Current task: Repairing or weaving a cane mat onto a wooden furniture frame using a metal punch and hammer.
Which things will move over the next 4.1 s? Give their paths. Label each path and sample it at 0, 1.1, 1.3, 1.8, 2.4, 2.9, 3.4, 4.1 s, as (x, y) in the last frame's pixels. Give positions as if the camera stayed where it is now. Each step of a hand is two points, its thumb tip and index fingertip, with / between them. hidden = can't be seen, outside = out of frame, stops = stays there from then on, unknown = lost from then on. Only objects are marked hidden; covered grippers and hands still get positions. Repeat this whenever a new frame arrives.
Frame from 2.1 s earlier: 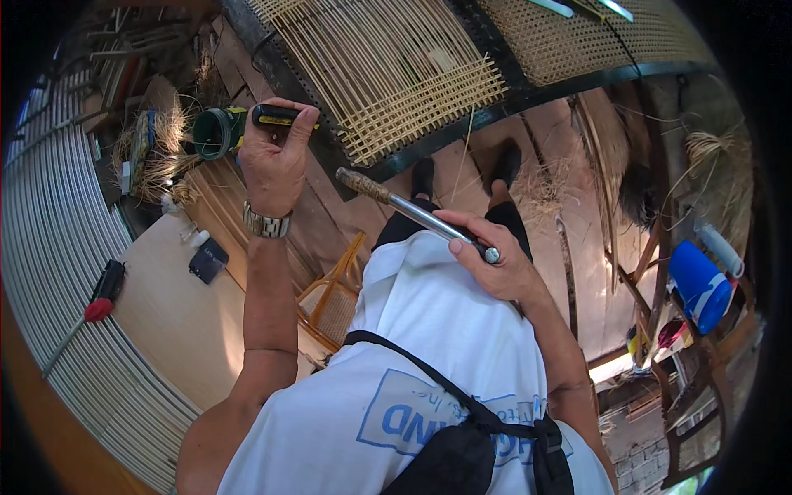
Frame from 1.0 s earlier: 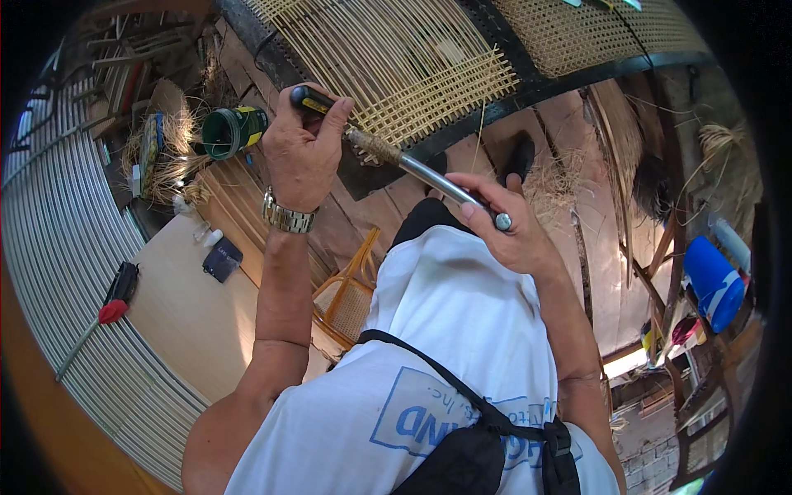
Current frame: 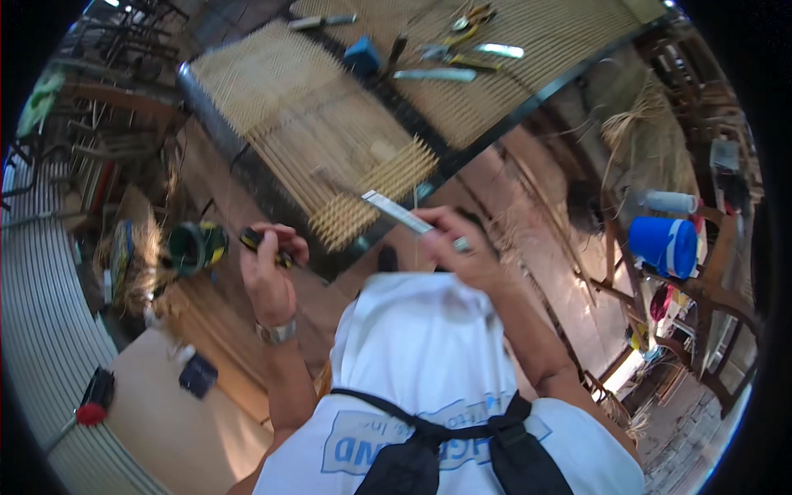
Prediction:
black and yellow screwdriver: (275, 252) (380, 381) (366, 379) (370, 384) (388, 397) (402, 406) (320, 315) (302, 186)
steel rod with wrapped tip: (394, 210) (384, 375) (371, 373) (374, 378) (429, 389) (403, 402) (330, 296) (541, 163)
blue sponge: (361, 56) (352, 131) (358, 205) (361, 170) (423, 175) (373, 35) (380, 34) hidden
left hand: (263, 232)/(270, 227) (379, 363)/(380, 365) (365, 363)/(367, 365) (368, 369)/(371, 371) (442, 385)/(435, 392) (403, 393)/(399, 399) (329, 286)/(316, 280) (300, 169)/(298, 168)
right hand: (425, 241)/(413, 220) (365, 151)/(354, 136) (379, 213)/(363, 203) (366, 178)/(362, 176) (433, 178)/(418, 177) (376, 48)/(367, 37) (378, 186)/(354, 165) (567, 209)/(555, 168)

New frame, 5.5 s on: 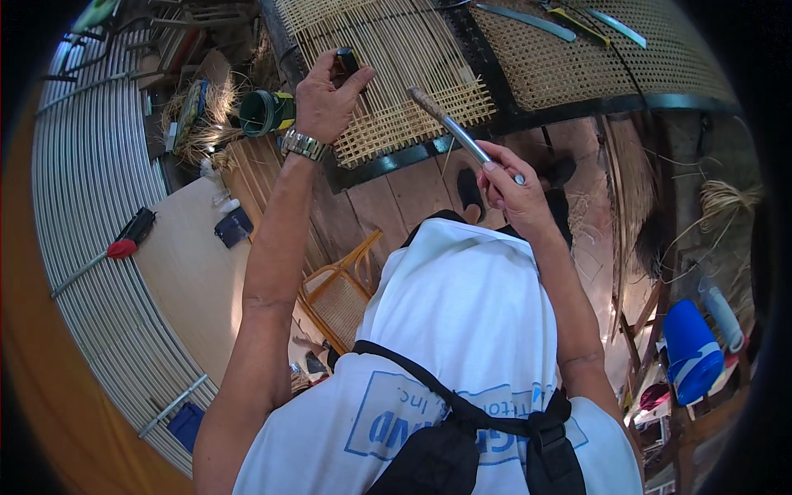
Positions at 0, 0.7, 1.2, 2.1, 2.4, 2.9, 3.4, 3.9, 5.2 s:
black and yellow screwdriver: (351, 69) (362, 72) (347, 71) (347, 75) (370, 78) (364, 82) (361, 79) (363, 74) (356, 70)
steel rod with wrapped tip: (463, 136) (463, 131) (463, 126) (452, 137) (454, 137) (447, 156) (469, 147) (469, 143) (454, 131)
left hand: (371, 72)/(355, 61) (382, 79)/(363, 63) (370, 72)/(353, 63) (374, 78)/(357, 71) (389, 88)/(370, 76) (384, 87)/(368, 80) (382, 83)/(364, 75) (382, 79)/(361, 70) (377, 73)/(355, 63)
right hand: (485, 165)/(476, 145) (477, 162)/(467, 142) (482, 154)/(473, 135) (475, 166)/(463, 148) (480, 158)/(472, 139) (473, 180)/(461, 160) (489, 179)/(476, 161) (490, 171)/(479, 153) (474, 159)/(465, 140)

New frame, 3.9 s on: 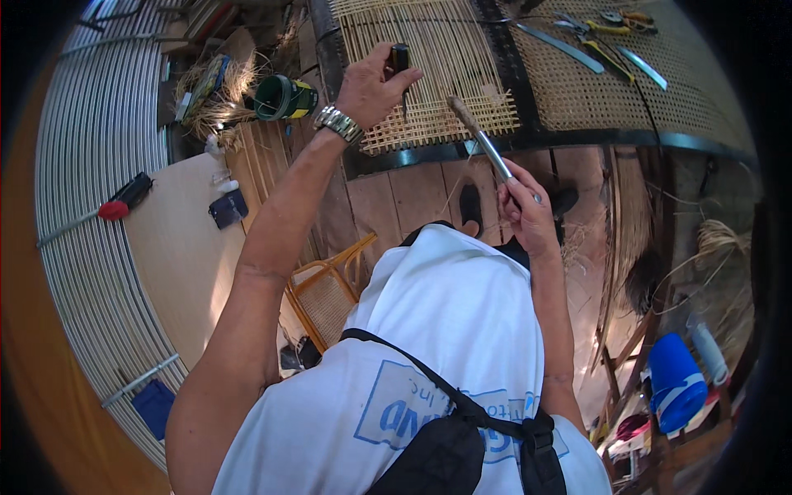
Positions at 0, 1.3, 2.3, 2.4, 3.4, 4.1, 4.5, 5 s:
steel rod with wrapped tip: (490, 151) (478, 137) (483, 131) (485, 130) (466, 147) (485, 145) (466, 147) (472, 143)
right hand: (507, 180)/(497, 162) (494, 166)/(486, 148) (498, 160)/(489, 141) (501, 160)/(493, 141) (499, 166)/(489, 150) (507, 175)/(496, 157) (494, 170)/(483, 153) (492, 172)/(482, 154)

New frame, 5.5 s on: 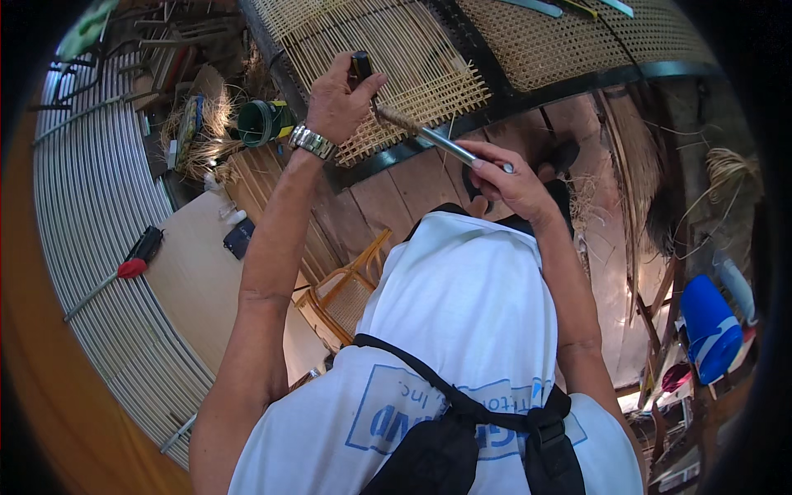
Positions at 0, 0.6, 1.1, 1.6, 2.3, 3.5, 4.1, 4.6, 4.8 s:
black and yellow screwdriver: (364, 73) (372, 78) (371, 77) (361, 66) (365, 64) (339, 68) (347, 71) (331, 91) (318, 89)
steel rod with wrapped tip: (444, 142) (454, 132) (462, 138) (474, 128) (461, 122) (446, 145) (431, 133) (409, 162) (399, 182)
left hand: (384, 78)/(365, 70) (389, 85)/(369, 78) (390, 82)/(373, 76) (382, 70)/(360, 66) (385, 71)/(362, 64) (361, 68)/(339, 63) (366, 71)/(345, 64) (352, 89)/(328, 83) (337, 85)/(316, 82)
right hand: (478, 159)/(463, 142) (483, 159)/(468, 143) (493, 164)/(478, 147) (499, 153)/(485, 137) (483, 150)/(469, 134) (472, 171)/(458, 157) (465, 152)/(451, 137) (435, 194)/(420, 173) (434, 205)/(418, 184)

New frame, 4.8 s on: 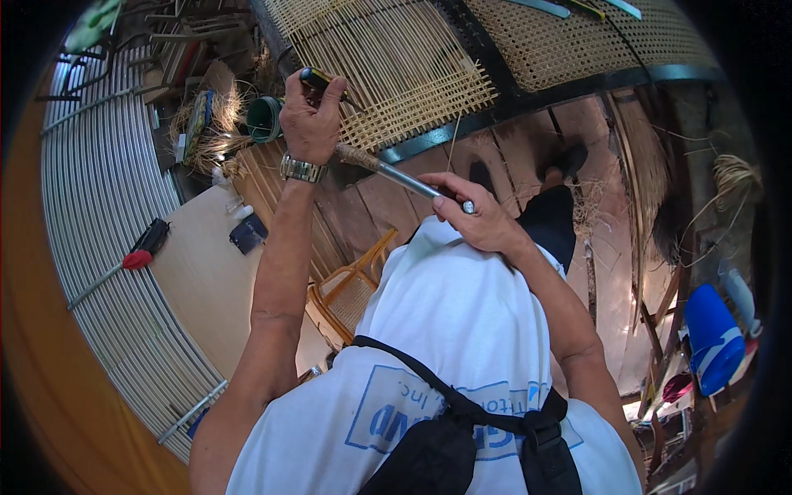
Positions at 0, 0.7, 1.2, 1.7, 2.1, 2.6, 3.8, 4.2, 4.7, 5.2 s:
black and yellow screwdriver: (324, 85) (332, 78) (351, 68) (353, 79) (367, 88) (375, 89) (335, 89) (338, 92) (335, 86) (338, 76)
steel rod with wrapped tip: (403, 179) (441, 162) (434, 134) (464, 141) (454, 145) (447, 157) (412, 169) (412, 172) (417, 153) (448, 142)
left hand: (343, 82)/(323, 78) (349, 74)/(329, 74) (374, 70)/(350, 61) (375, 83)/(353, 71) (387, 94)/(368, 78) (392, 97)/(377, 82) (356, 87)/(336, 82) (358, 90)/(339, 85) (355, 85)/(335, 81) (358, 73)/(336, 68)
right hand: (438, 203)/(422, 182) (467, 193)/(454, 174) (467, 154)/(455, 138) (490, 169)/(477, 150) (481, 173)/(468, 155) (484, 178)/(471, 160) (446, 195)/(429, 176) (446, 192)/(431, 175) (445, 184)/(431, 166) (471, 170)/(459, 152)

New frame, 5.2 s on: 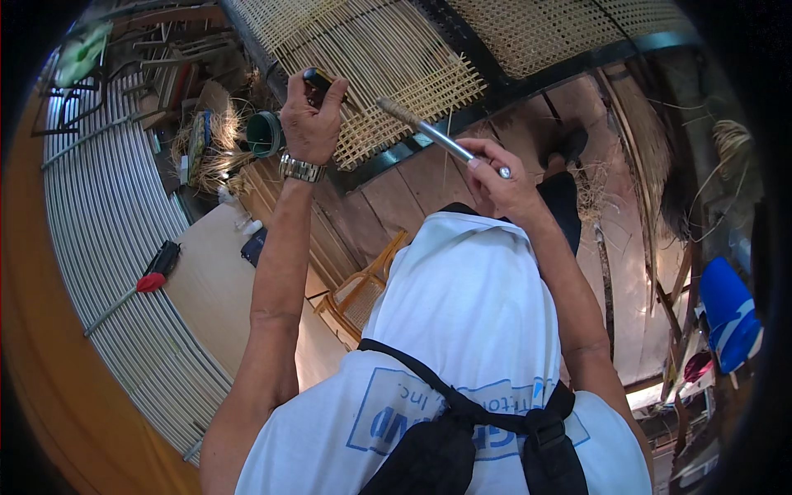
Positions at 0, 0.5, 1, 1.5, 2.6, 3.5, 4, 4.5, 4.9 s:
black and yellow screwdriver: (324, 85) (335, 70) (349, 50) (350, 61) (352, 73) (364, 72) (349, 63) (357, 60) (339, 72)
steel rod with wrapped tip: (442, 139) (459, 117) (438, 124) (439, 124) (477, 132) (455, 136) (472, 112) (462, 108) (453, 139)
left hand: (344, 80)/(322, 78) (357, 68)/(332, 67) (370, 48)/(347, 49) (370, 58)/(351, 60) (379, 74)/(361, 67) (385, 74)/(364, 70) (374, 63)/(355, 60) (373, 60)/(354, 58) (359, 70)/(337, 65)
right hand: (467, 164)/(453, 148) (483, 140)/(471, 127) (469, 139)/(454, 128) (476, 137)/(462, 126) (503, 152)/(487, 140) (487, 154)/(471, 141) (494, 137)/(481, 123) (490, 131)/(473, 118) (482, 161)/(467, 147)

